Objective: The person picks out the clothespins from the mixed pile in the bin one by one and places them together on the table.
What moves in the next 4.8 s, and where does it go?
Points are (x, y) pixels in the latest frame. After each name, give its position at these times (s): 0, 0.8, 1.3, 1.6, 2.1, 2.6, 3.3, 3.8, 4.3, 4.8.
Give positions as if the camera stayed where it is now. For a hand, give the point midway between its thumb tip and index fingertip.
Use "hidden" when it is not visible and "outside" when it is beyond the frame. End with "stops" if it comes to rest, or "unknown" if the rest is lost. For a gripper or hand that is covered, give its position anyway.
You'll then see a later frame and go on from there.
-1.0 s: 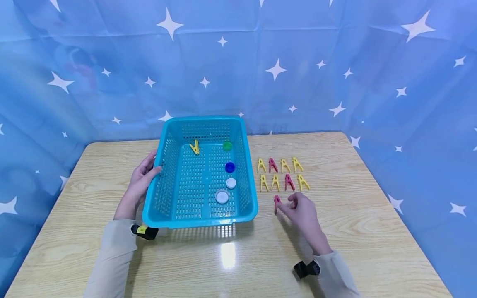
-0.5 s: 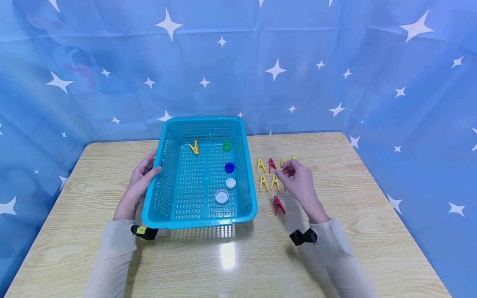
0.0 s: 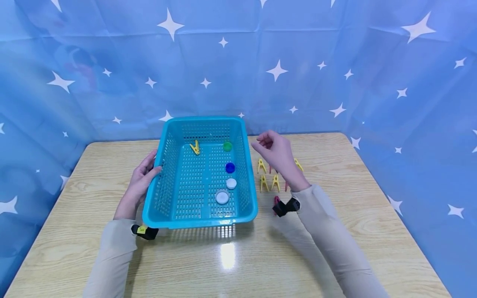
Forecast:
yellow clothespin: (196, 148) (196, 148) (196, 148) (196, 148) (194, 150) (196, 150) (198, 151) (200, 155) (198, 158) (198, 152)
right hand: (260, 143) (209, 136) (195, 141) (195, 142) (199, 147) (201, 149) (204, 149) (206, 150) (209, 155) (209, 155)

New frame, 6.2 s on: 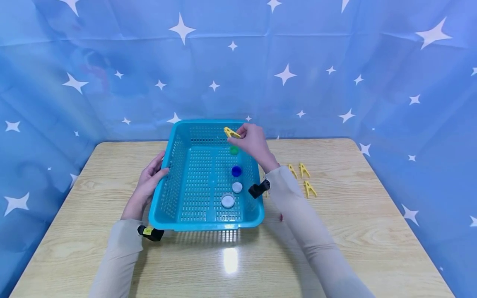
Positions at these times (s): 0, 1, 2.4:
yellow clothespin: (232, 133) (285, 147) (303, 202)
right hand: (238, 138) (291, 153) (310, 208)

